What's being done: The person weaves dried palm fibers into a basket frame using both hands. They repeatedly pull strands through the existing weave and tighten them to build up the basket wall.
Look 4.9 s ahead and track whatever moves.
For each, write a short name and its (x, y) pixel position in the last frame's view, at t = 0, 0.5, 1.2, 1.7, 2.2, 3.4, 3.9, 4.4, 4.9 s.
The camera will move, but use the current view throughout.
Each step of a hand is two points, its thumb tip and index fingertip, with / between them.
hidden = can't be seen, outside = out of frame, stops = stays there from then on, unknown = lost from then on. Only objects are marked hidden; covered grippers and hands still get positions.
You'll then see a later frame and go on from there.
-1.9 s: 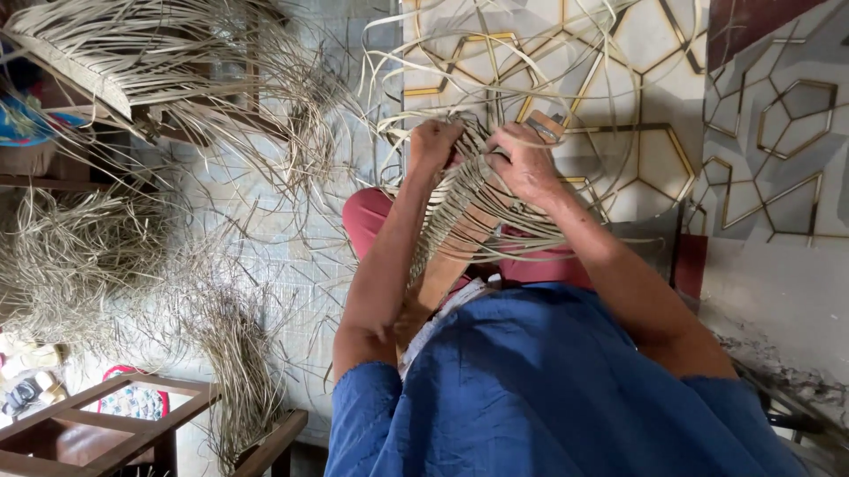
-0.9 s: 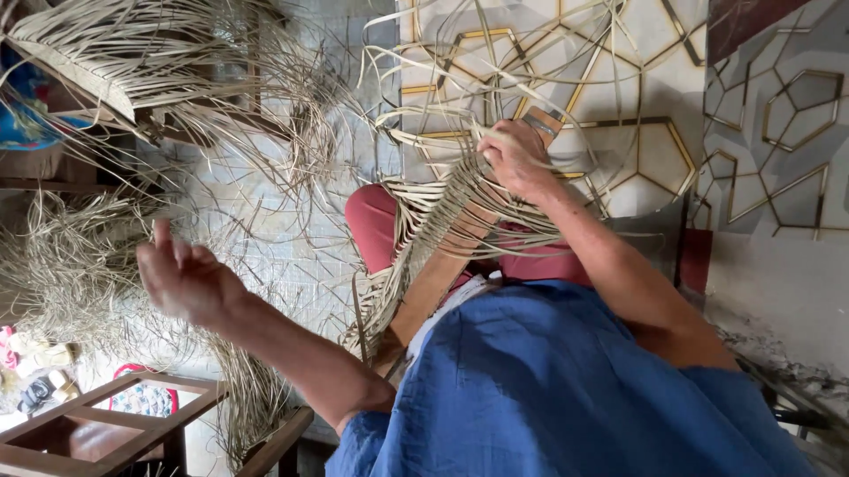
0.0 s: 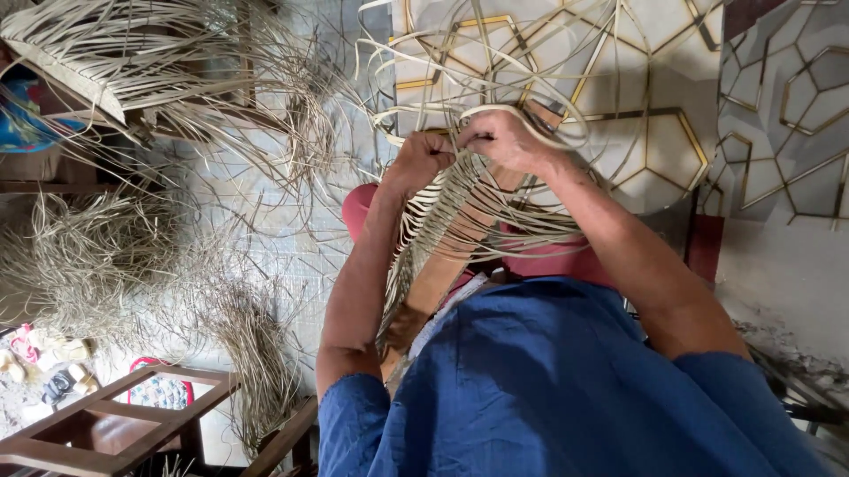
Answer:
left hand: (455, 158)/(457, 157) (443, 157)/(454, 163) (459, 151)/(456, 161) (458, 155)/(458, 159) (456, 154)/(453, 163) (460, 151)/(452, 160) (457, 153)/(447, 159) (467, 139)/(451, 159) (466, 148)/(449, 157)
right hand: (464, 146)/(457, 143) (453, 134)/(457, 134) (467, 176)/(475, 176) (469, 156)/(467, 151) (452, 140)/(457, 139) (471, 169)/(475, 170) (464, 135)/(468, 132) (450, 148)/(482, 160) (477, 156)/(494, 150)

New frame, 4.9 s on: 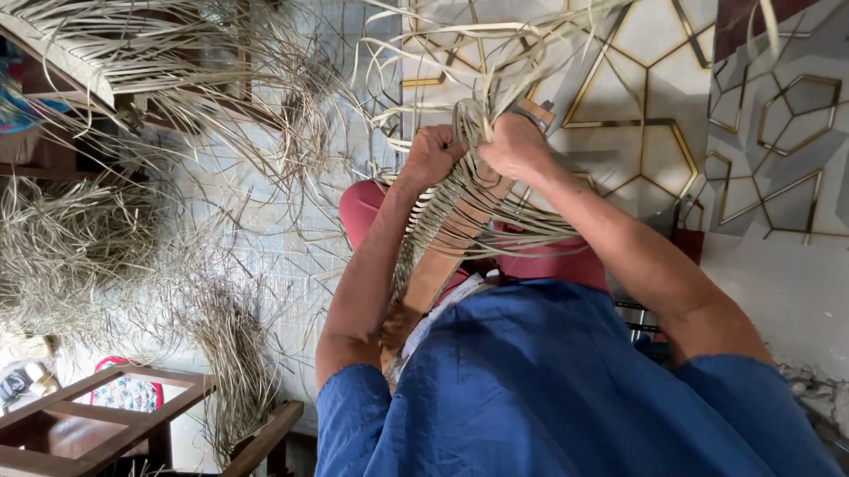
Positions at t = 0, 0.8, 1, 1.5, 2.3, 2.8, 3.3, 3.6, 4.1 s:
woven palm fiber strip with loose strands: (444, 196) (446, 193) (447, 194) (446, 194) (463, 202) (461, 193) (463, 188) (459, 188) (456, 195)
left hand: (468, 148)/(451, 156) (471, 147)/(455, 154) (470, 144)/(451, 155) (472, 137)/(456, 157) (489, 147)/(479, 153) (485, 127)/(481, 135) outside/(371, 11) (428, 107)/(431, 124) (493, 156)/(467, 159)
right hand: (479, 156)/(495, 151) (478, 126)/(485, 127) (477, 131)/(489, 133) (475, 149)/(485, 152) (578, 194)/(564, 201) (534, 211)/(530, 211) (559, 193)/(566, 208) (754, 112)/(753, 120) (501, 129)/(489, 132)

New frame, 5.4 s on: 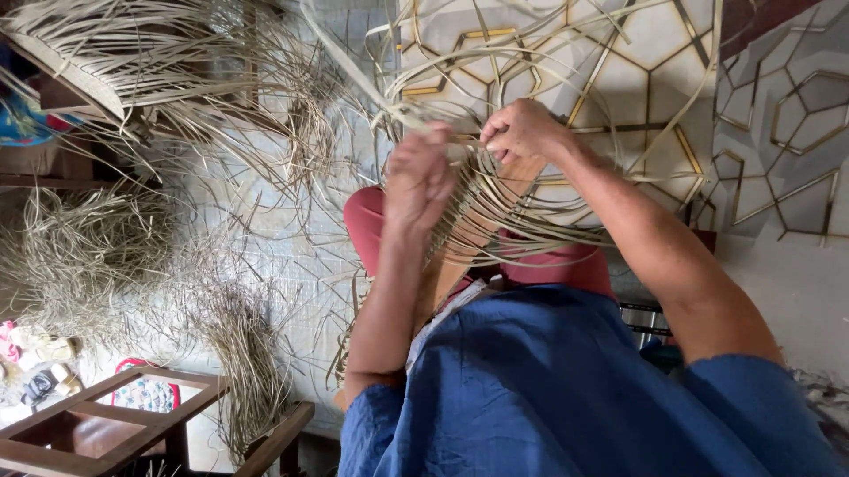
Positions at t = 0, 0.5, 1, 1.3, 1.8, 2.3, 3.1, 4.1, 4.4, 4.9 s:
left hand: (431, 133)/(433, 142) (275, 180)/(246, 179) (461, 155)/(457, 161) (447, 163)/(448, 167) (449, 162)/(457, 163) (458, 157)/(456, 166) (460, 156)/(463, 158) (456, 151)/(456, 164) (463, 151)/(449, 161) (464, 152)/(455, 162)
right hand: (487, 148)/(482, 142) (482, 128)/(474, 134) (454, 138)/(452, 134) (466, 90)/(468, 87) (454, 124)/(461, 129) (462, 169)/(470, 174) (469, 166)/(478, 169) (464, 163)/(477, 160) (469, 163)/(478, 147) (477, 158)/(484, 157)

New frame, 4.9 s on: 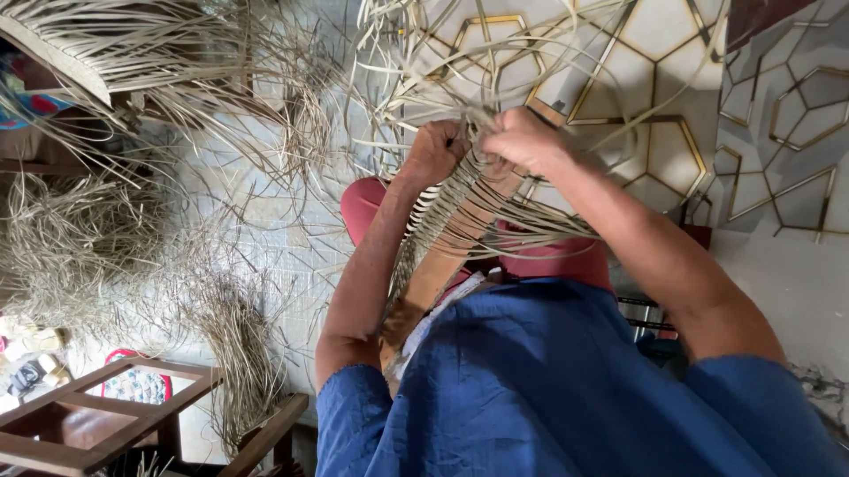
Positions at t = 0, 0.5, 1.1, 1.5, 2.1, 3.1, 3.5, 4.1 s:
left hand: (465, 145)/(457, 154) (463, 146)/(454, 151) (468, 138)/(458, 150) (478, 147)/(463, 155) (478, 140)/(468, 145) (473, 139)/(468, 146) (476, 138)/(472, 145) (480, 131)/(471, 142)
right hand: (480, 150)/(486, 150) (485, 127)/(485, 127) (474, 149)/(493, 147) (489, 145)/(499, 142) (481, 141)/(496, 142) (487, 115)/(483, 116) (467, 145)/(485, 137) unknown

